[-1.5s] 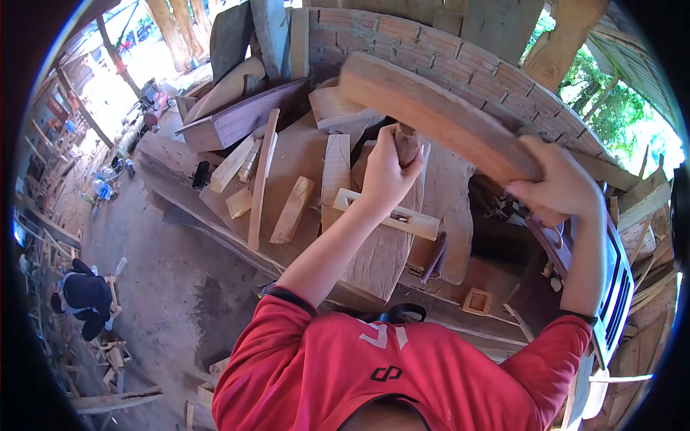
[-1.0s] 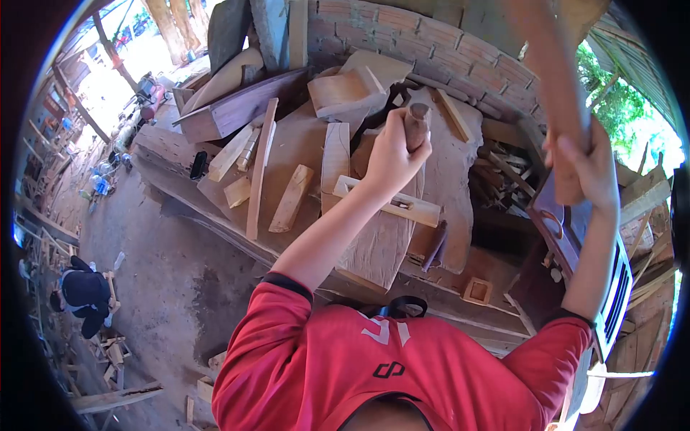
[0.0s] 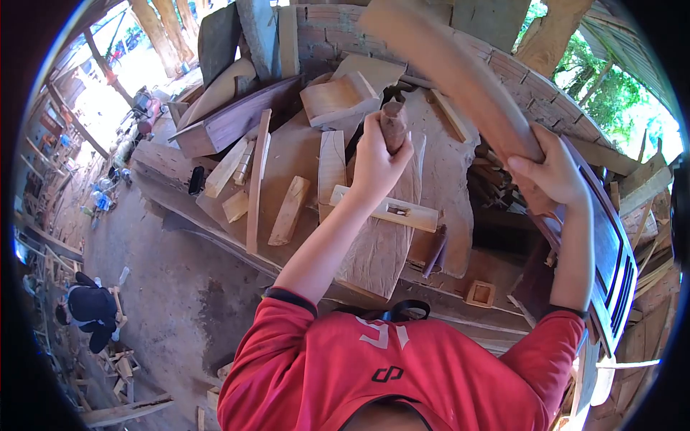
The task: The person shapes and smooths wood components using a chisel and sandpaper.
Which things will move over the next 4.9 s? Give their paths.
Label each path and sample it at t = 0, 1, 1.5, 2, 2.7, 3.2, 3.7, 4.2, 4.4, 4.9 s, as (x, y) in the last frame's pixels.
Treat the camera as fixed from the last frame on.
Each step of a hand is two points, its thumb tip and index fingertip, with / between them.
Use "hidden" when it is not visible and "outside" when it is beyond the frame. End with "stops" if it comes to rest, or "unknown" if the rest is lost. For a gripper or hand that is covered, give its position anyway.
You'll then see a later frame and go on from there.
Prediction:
long wooden block mallet: (474, 88) (393, 165) (395, 166) (393, 166) (394, 165) (506, 79) (435, 59) (436, 95) (543, 69) (439, 114)
wood-handled chisel: (392, 134) (355, 146) (323, 162) (326, 161) (349, 154) (378, 135) (411, 139) (407, 139) (404, 139) (379, 145)
left hand: (410, 137)/(391, 121) (363, 117)/(348, 107) (296, 120)/(290, 126) (296, 116)/(289, 124) (352, 124)/(343, 130) (396, 131)/(380, 124) (424, 137)/(411, 124) (423, 138)/(413, 128) (420, 140)/(406, 130) (398, 141)/(386, 135)
right hand: (508, 162)/(517, 127) (394, 198)/(395, 193) (395, 198)/(396, 191) (393, 198)/(396, 190) (394, 199)/(396, 191) (488, 139)/(490, 117) (504, 138)/(507, 113) (497, 141)/(504, 92) (545, 97)/(518, 67) (483, 150)/(492, 112)

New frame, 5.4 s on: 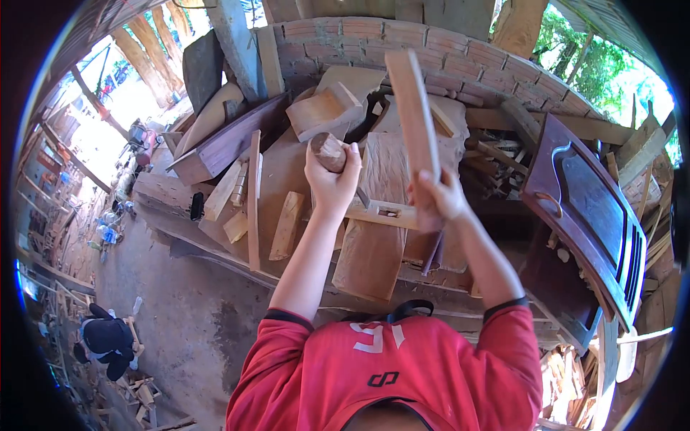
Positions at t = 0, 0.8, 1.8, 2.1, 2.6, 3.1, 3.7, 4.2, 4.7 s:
long wooden block mallet: (417, 135) (387, 169) (385, 170) (385, 170) (385, 170) (385, 171) (383, 171) (421, 108) (391, 91)
wood-handled chisel: (335, 162) (309, 165) (338, 144) (341, 142) (337, 140) (348, 135) (344, 126) (349, 124) (365, 130)
left hand: (352, 144)/(342, 147) (253, 145)/(269, 130) (346, 123)/(331, 123) (358, 126)/(335, 119) (345, 120)/(330, 121) (362, 120)/(342, 119) (359, 112)/(339, 111) (364, 118)/(343, 112) (378, 124)/(360, 115)
right hand: (421, 173)/(418, 169) (389, 196)/(395, 193) (388, 195)/(395, 193) unknown

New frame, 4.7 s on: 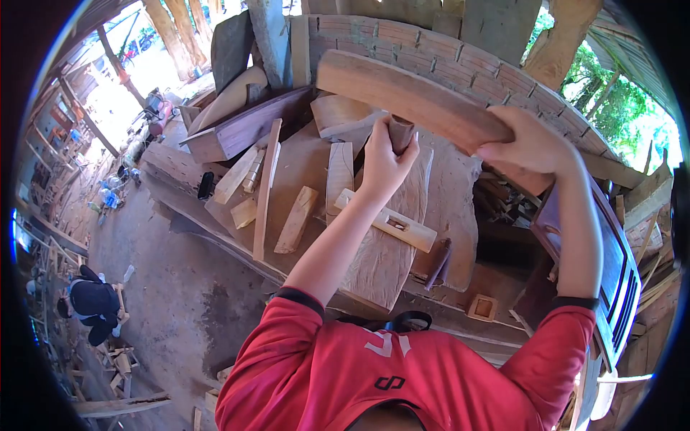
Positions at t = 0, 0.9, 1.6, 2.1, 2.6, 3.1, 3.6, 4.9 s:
long wooden block mallet: (433, 108) (441, 107) (542, 47) (533, 46) (468, 104) (424, 174) (410, 175) (416, 176)
wood-handled chisel: (399, 140) (403, 142) (401, 139) (391, 138) (397, 138) (331, 163) (339, 160) (365, 133)
left hand: (413, 137)/(397, 124) (417, 140)/(400, 128) (417, 139)/(398, 125) (407, 138)/(389, 127) (412, 137)/(396, 126) (320, 132)/(304, 132) (321, 127)/(310, 129) (381, 119)/(358, 109)
right hand: (478, 148)/(487, 115) (493, 163)/(495, 126) (539, 64)/(526, 61) (530, 81)/(515, 67) (471, 155)/(460, 150) (421, 192)/(415, 195) (405, 200)/(406, 199) (409, 199)/(408, 199)

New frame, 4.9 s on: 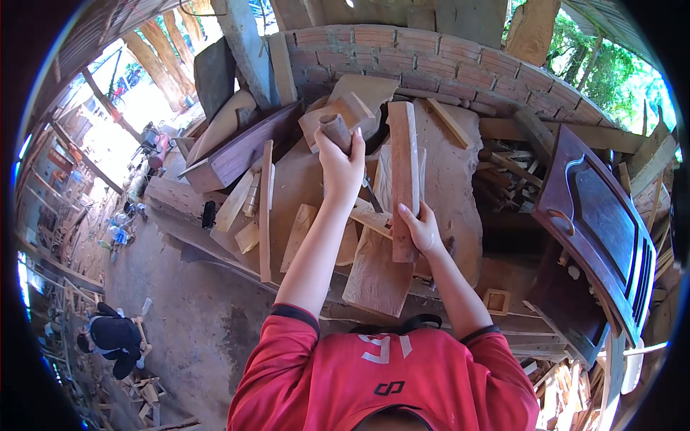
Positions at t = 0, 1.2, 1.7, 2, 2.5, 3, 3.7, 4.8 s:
long wooden block mallet: (405, 180) (414, 178) (416, 178) (415, 180) (415, 180) (423, 160) (411, 60) (456, 62)
wood-handled chisel: (344, 148) (336, 159) (351, 148) (361, 133) (359, 132) (365, 132) (366, 135) (371, 136)
left hand: (358, 130)/(333, 124) (327, 124)/(314, 121) (356, 122)/(343, 115) (375, 127)/(359, 120) (374, 127)/(360, 124) (379, 130)/(363, 122) (378, 136)/(362, 125) (385, 140)/(367, 127)
right hand: (401, 205)/(402, 204) (410, 199)/(407, 201) (412, 198)/(408, 201) (410, 199)/(407, 201) (410, 199)/(406, 200) (413, 198)/(418, 189) (451, 103)/(459, 70) (502, 111)/(499, 94)

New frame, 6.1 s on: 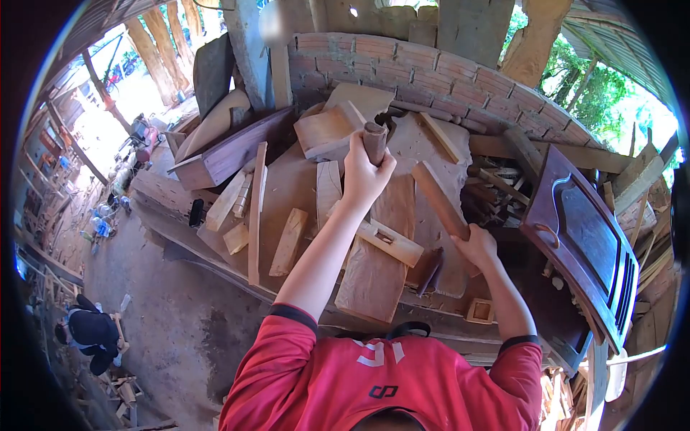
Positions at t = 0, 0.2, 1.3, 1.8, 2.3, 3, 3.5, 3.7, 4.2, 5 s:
wood-handled chisel: (375, 149) (374, 149) (373, 163) (380, 159) (393, 160) (412, 172) (435, 175) (437, 177) (434, 180) (429, 179)
mortised wooden workpiece: (381, 238) (381, 238) (381, 238) (382, 234) (380, 232) (381, 234) (406, 237) stops
left hand: (386, 150)/(372, 142) (386, 149)/(372, 143) (371, 216)/(354, 192) (373, 237)/(354, 213) (375, 235)/(353, 212) (373, 237)/(354, 213) (393, 245)/(379, 217) (393, 242)/(380, 216) unknown
right hand: (455, 237)/(470, 231) (451, 244)/(466, 240) (354, 133)/(362, 135) (377, 112)/(381, 121) (399, 113)/(401, 121) (431, 129)/(432, 137) (464, 135)/(461, 145) (469, 134)/(466, 140) (459, 141)/(457, 144) (449, 140)/(448, 141)

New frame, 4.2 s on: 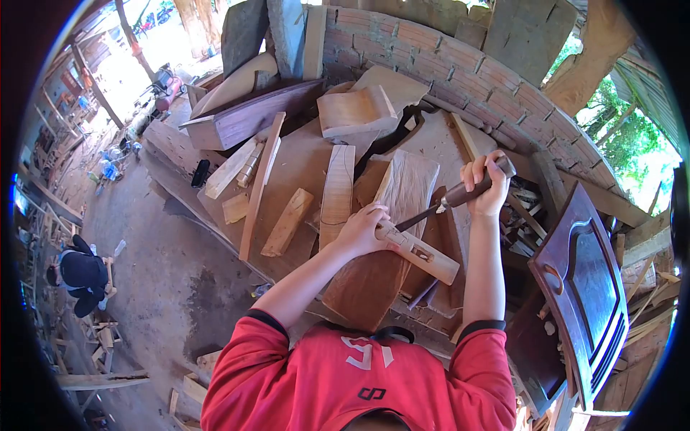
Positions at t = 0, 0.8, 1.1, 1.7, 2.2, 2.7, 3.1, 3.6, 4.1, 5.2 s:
long wooden block mallet: (447, 237) (447, 237) (447, 237) (447, 237) (447, 237) (452, 241) (459, 241) (554, 180) (519, 193) (511, 174)
wood-handled chisel: (455, 197) (450, 195) (435, 187) stops
right hand: (492, 162)/(489, 164) (482, 158)/(481, 158) (453, 143)/(452, 146) (446, 149)/(448, 151) (442, 178)/(443, 151) (448, 284)/(464, 278) (465, 278)/(478, 274) (554, 265)/(555, 251) (553, 275)/(574, 245) (545, 259)/(565, 218)

